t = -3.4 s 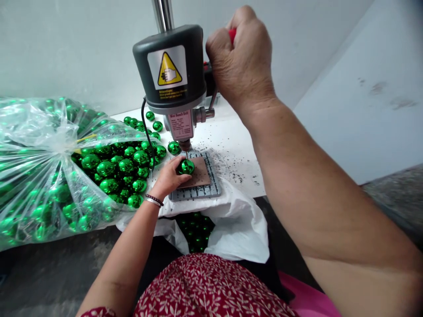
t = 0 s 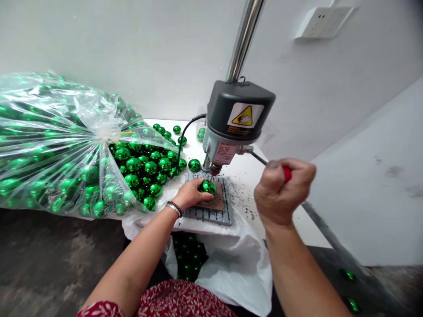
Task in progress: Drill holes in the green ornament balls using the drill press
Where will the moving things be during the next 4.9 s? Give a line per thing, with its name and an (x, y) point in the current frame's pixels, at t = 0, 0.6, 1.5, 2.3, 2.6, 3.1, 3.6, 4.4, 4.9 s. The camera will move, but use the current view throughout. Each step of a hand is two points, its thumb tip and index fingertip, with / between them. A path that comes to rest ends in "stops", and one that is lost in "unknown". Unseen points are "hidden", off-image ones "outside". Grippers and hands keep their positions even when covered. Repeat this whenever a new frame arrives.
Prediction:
drill press lever with red knob: (285, 173) (304, 118) (303, 119) (303, 117) (303, 117) (304, 121) (305, 136) (298, 163) (286, 178)
shiny green ornament ball: (194, 166) (194, 166) (196, 165) (199, 183) (202, 184) (206, 188) stops
right hand: (271, 160)/(273, 164) (284, 108)/(288, 121) (282, 108)/(288, 120) (282, 105)/(297, 117) (280, 107)/(296, 118) (280, 110)/(297, 120) (285, 124)/(293, 134) (279, 156)/(284, 162) (270, 169)/(273, 172)

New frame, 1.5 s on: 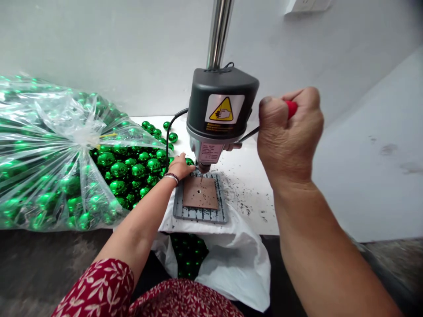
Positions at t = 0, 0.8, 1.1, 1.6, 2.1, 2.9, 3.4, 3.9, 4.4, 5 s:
drill press lever with red knob: (290, 108) (290, 107) (290, 107) (291, 110) (293, 129) (287, 160) (275, 178) (264, 189) (293, 114) (292, 116)
shiny green ornament ball: (188, 164) (192, 183) (195, 184) (200, 187) (201, 187) (201, 188) (201, 188) (201, 188) (198, 198) hidden
left hand: (196, 168)/(190, 158) (196, 186)/(194, 178) (199, 189)/(196, 177) (203, 196)/(201, 176) (205, 198)/(202, 178) (205, 199)/(204, 183) (206, 198)/(204, 182) (205, 198)/(204, 184) (198, 213)/(203, 191) (153, 172)/(156, 160)
right hand: (266, 98)/(274, 110) (266, 94)/(283, 107) (264, 96)/(282, 108) (264, 99)/(283, 110) (271, 117)/(279, 127) (266, 153)/(272, 160) (258, 168)/(262, 171) (251, 179)/(250, 183) (273, 105)/(276, 117) (270, 102)/(269, 115)

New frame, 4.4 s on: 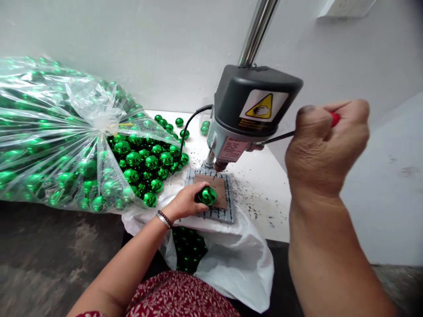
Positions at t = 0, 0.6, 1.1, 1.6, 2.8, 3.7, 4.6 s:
drill press lever with red knob: (333, 119) (332, 120) (333, 124) (332, 115) (335, 108) (322, 161) (301, 182)
shiny green ornament ball: hidden hidden (187, 173) (199, 178) (210, 186) stops
left hand: (207, 209)/(214, 189) (165, 165)/(168, 154) (193, 176)/(187, 161) (204, 181)/(200, 171) (214, 194)/(213, 179) stops
right hand: (311, 107)/(312, 120) (309, 103)/(304, 118) (311, 106)/(307, 121) (304, 103)/(318, 115) (305, 98)/(324, 110) (298, 151)/(301, 159) (286, 167)/(290, 171)

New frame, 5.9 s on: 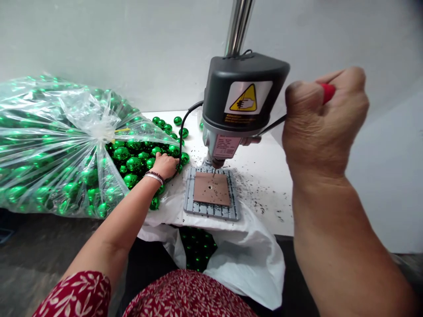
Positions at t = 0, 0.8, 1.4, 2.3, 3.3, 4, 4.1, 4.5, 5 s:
drill press lever with red knob: (327, 92) (327, 92) (327, 92) (328, 99) (319, 142) (298, 172) (293, 177) (284, 184) (326, 111)
shiny green ornament ball: hidden (189, 172) (201, 176) (211, 182) (212, 184) (212, 184) (212, 185) (212, 185) (210, 196)
left hand: (175, 172)/(178, 166) (188, 172)/(191, 166) (204, 179)/(201, 171) (213, 190)/(210, 176) (216, 190)/(208, 178) (215, 189)/(208, 178) (216, 189)/(208, 178) (216, 190)/(208, 178) (207, 207)/(208, 189)
right hand: (307, 78)/(299, 99) (297, 81)/(311, 96) (299, 79)/(317, 94) (296, 87)/(318, 100) (290, 131)/(300, 138) (279, 161)/(283, 166) (276, 164)/(280, 168) (270, 170)/(274, 172) (295, 105)/(301, 112)

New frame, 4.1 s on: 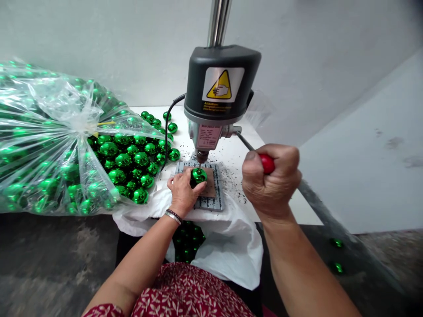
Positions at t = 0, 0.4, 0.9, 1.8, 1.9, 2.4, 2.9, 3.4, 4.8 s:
drill press lever with red knob: (266, 164) (258, 171) (293, 101) (293, 104) (291, 104) (293, 104) (292, 106) stops
shiny green ornament ball: (199, 178) (199, 178) (197, 188) hidden hidden hidden hidden hidden hidden
shiny green ornament ball: hidden hidden hidden hidden hidden (178, 159) (171, 165) (188, 172) (200, 172)
left hand: (202, 182)/(195, 172) (202, 183)/(196, 171) (194, 199)/(194, 181) (180, 157)/(180, 155) (178, 158)/(179, 155) (183, 167)/(180, 154) (172, 161)/(172, 157) (190, 171)/(190, 168) (199, 173)/(199, 168)
right hand: (251, 152)/(255, 156) (247, 158)/(251, 160) (268, 96)/(273, 103) (266, 91)/(273, 101) (265, 90)/(272, 102) (262, 97)/(273, 102) (265, 90)/(272, 102) (265, 96)/(272, 105) (265, 96)/(280, 104)

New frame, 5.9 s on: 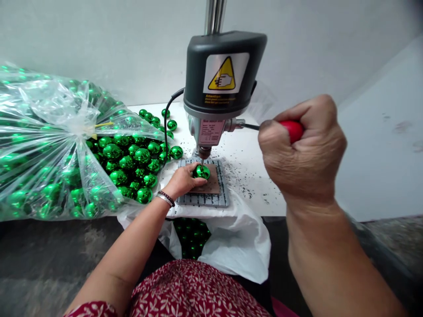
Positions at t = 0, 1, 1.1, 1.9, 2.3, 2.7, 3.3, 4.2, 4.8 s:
drill press lever with red knob: (291, 132) (269, 162) (263, 167) (286, 115) (302, 81) (302, 84) (300, 89) stops
shiny green ornament ball: (202, 173) (196, 174) (196, 174) (188, 188) (198, 223) hidden hidden hidden hidden
shiny green ornament ball: (176, 153) (176, 153) (176, 153) (176, 153) (180, 158) (187, 165) (193, 169) (200, 172) (195, 168)
left hand: (206, 182)/(202, 165) (206, 182)/(205, 167) (205, 182)/(204, 166) (181, 164)/(189, 156) (179, 153)/(180, 151) (189, 170)/(188, 158) (196, 174)/(192, 162) (203, 182)/(200, 163) (199, 169)/(196, 162)
right hand: (270, 124)/(278, 129) (251, 155)/(257, 156) (249, 158)/(257, 158) unknown

